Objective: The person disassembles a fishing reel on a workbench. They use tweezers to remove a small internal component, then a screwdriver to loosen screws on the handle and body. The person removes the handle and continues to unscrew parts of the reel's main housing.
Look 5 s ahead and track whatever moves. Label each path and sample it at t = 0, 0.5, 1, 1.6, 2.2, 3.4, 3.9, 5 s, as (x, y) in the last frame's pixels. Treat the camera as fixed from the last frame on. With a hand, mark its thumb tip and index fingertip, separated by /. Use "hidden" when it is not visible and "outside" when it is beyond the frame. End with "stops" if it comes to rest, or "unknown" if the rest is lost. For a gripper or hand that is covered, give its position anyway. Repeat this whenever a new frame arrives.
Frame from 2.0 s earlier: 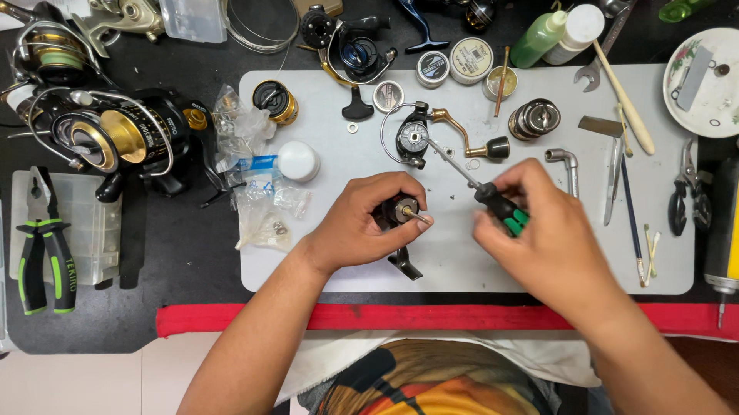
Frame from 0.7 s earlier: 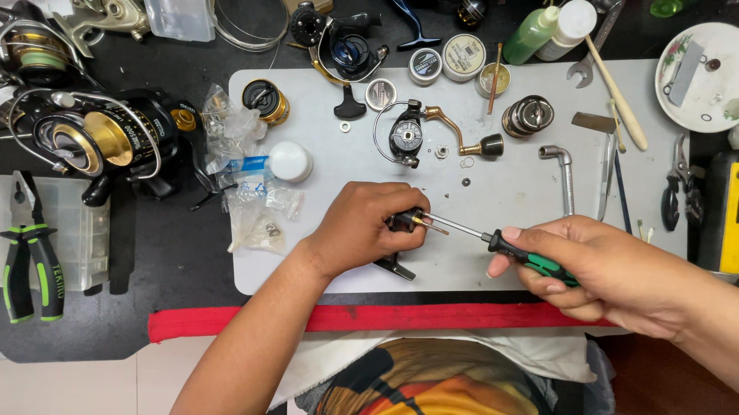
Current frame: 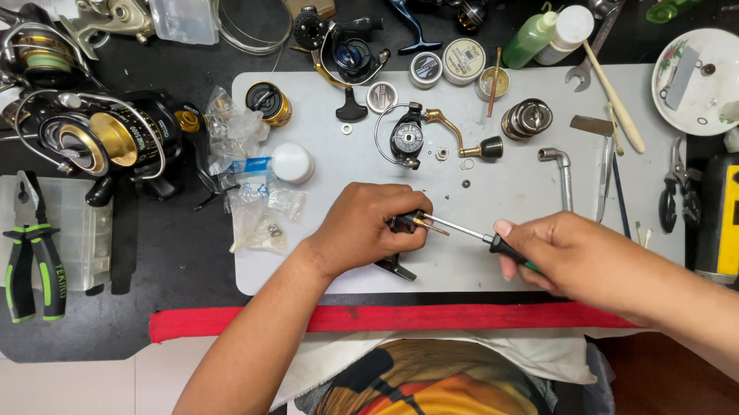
green and black screwdriver: (501, 244) (501, 232) (500, 235) (503, 233) (497, 232) (466, 208) (456, 218) (486, 186)
black fishing reel body: (400, 227) (400, 225) (399, 224) (399, 223) (399, 222) (405, 218) (404, 218) (386, 210)
round metal retainer plate: hidden hidden hidden hidden hidden (415, 211) hidden (389, 203)
black ring collar: (405, 221) (404, 219) (404, 219) (404, 217) (403, 216) (409, 212) (407, 212) (385, 202)
left hand: (414, 224)/(426, 215) (415, 223)/(423, 215) (412, 222)/(422, 216) (413, 220)/(421, 215) (416, 220)/(424, 214) (425, 222)/(431, 211) (429, 229)/(426, 213) (420, 206)/(412, 204)
right hand: (497, 230)/(511, 281) (492, 247)/(534, 247) (520, 242)/(525, 240) (491, 244)/(525, 234) (557, 247)/(517, 221) (437, 221)/(441, 201) (429, 217)/(435, 207) (457, 187)/(457, 181)

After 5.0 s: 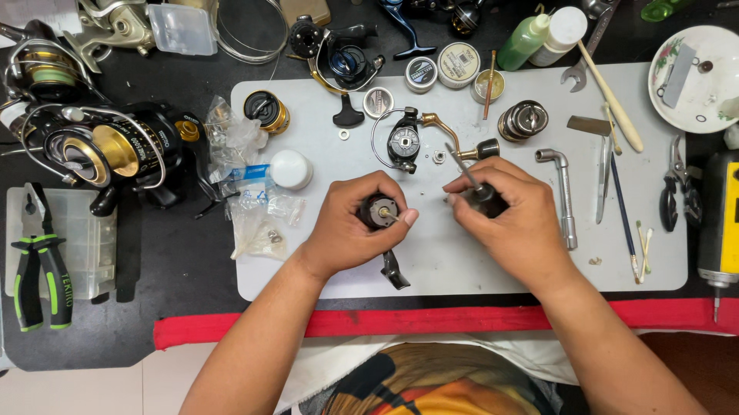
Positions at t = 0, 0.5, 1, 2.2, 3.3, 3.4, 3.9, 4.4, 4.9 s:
green and black screwdriver: (479, 193) (442, 200) (455, 202) (498, 255) (499, 254) (499, 249) (496, 248) (495, 243) (490, 247)
black fishing reel body: (381, 218) (374, 217) (388, 218) (398, 233) (400, 241) (401, 238) (400, 237) stops
black ring collar: (380, 211) (373, 211) (388, 212) (404, 228) (404, 236) (404, 233) stops
left hand: (414, 213)/(406, 212) (408, 208)/(398, 211) (418, 221)/(407, 211) (418, 236)/(429, 227) (414, 245)/(419, 238) (413, 244)/(418, 238) stops
right hand: (451, 194)/(451, 188) (432, 206)/(431, 191) (440, 210)/(438, 190) (507, 278)/(506, 250) (501, 272)/(503, 225) (498, 277)/(518, 249) (483, 275)/(530, 253) (483, 270)/(531, 249) (537, 258)/(523, 244)

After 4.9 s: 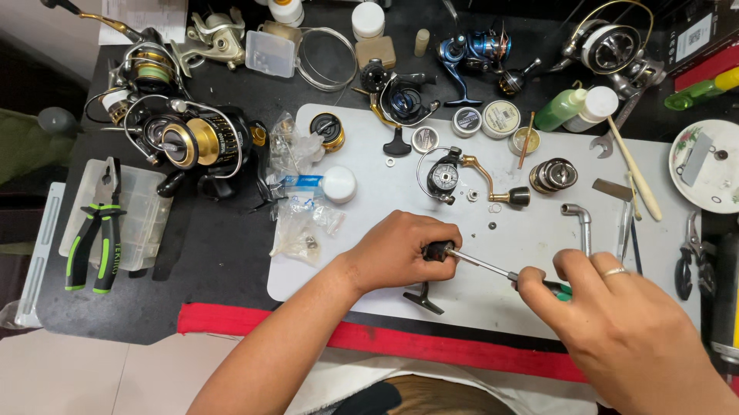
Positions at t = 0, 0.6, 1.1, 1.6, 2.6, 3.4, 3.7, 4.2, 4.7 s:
green and black screwdriver: (520, 279) (530, 272) (526, 273) (531, 275) (506, 240) (524, 252) (531, 258) (532, 289) (529, 234)
black fishing reel body: (434, 254) (434, 254) (435, 254) (436, 254) (442, 251) (447, 245) (443, 245) (450, 255) (424, 229)
round metal retainer plate: hidden hidden hidden hidden hidden (450, 241) (446, 242) (455, 253) (426, 224)
black ring collar: (438, 250) (438, 251) (438, 249) (440, 250) (447, 246) (449, 240) (444, 241) (451, 251) (425, 224)
left hand: (446, 262)/(448, 257) (445, 262)/(447, 255) (444, 262)/(446, 257) (447, 260)/(447, 256) (460, 262)/(455, 254) (486, 250)/(489, 242) (477, 257)/(473, 237) (486, 278)/(480, 258) (462, 233)/(449, 226)
right hand: (564, 295)/(552, 280) (515, 295)/(555, 273) (543, 286)/(556, 283) (538, 289)/(564, 285) (488, 251)/(489, 246) (480, 254)/(474, 254) (478, 264)/(480, 256) (485, 284)/(488, 288) (500, 237)/(504, 235)

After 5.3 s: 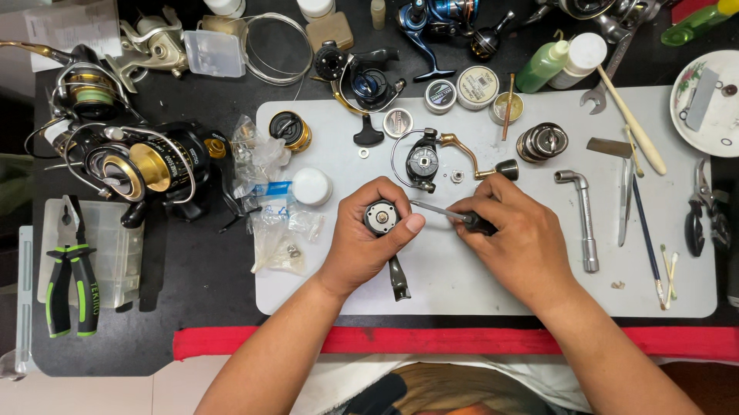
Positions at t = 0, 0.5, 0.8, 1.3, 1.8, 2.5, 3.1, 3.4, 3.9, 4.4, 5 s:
green and black screwdriver: (469, 219) (474, 219) (529, 222) (549, 248) (567, 225) stops
black fishing reel body: (382, 222) (403, 239) (416, 238) (466, 245) (480, 261) (469, 267) (459, 249) (421, 214) (435, 229) (451, 240) (451, 243)
round metal retainer plate: (382, 217) (405, 234) (417, 231) (457, 240) (465, 255) (467, 265) (529, 260) (479, 211) (454, 199) stops
black ring collar: (381, 217) (403, 233) (416, 232) (464, 241) (478, 257) (469, 262) (457, 244) (418, 211) (433, 227) (455, 239) (461, 242)
left hand: (421, 213)/(404, 215) (445, 237)/(425, 235) (451, 242)/(434, 235) (468, 258)/(481, 233) (482, 271)/(492, 251) (477, 279)/(485, 258) (460, 264)/(470, 234) (422, 230)/(425, 199) (441, 248)/(447, 211) (456, 253)/(466, 209) (452, 256)/(467, 212)
right hand: (458, 225)/(454, 213) (459, 225)/(457, 210) (503, 222)/(502, 201) (540, 262)/(551, 237) (511, 276)/(514, 251) (490, 282)/(491, 265) (546, 257)/(550, 249) (497, 212)/(494, 203) (479, 196)/(473, 189) (451, 263)/(453, 217) (460, 263)/(463, 224)

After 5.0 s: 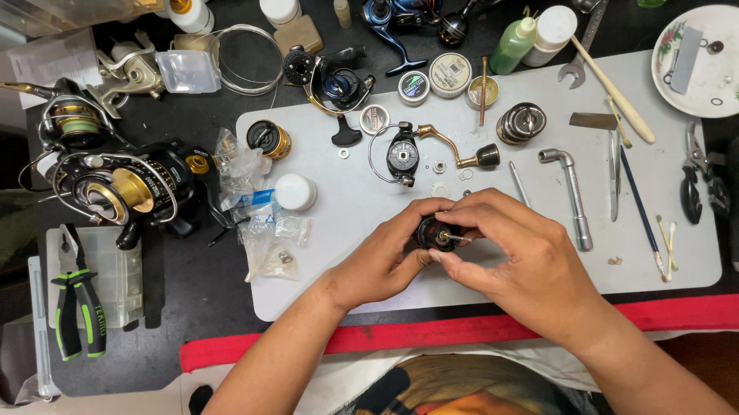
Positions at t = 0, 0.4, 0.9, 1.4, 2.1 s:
black fishing reel body: (434, 235) (435, 233) (443, 240) (405, 223) (436, 214)
black ring collar: (439, 234) (494, 233) (527, 230) (530, 220) (486, 188)
left hand: (437, 248)/(447, 202) (442, 247)/(451, 211) (457, 257)/(456, 227) (424, 241)/(420, 210) (421, 232)/(430, 200)
right hand: (440, 255)/(438, 216) (487, 252)/(483, 208) (518, 249)/(523, 210) (520, 238)/(525, 202) (497, 219)/(482, 171)

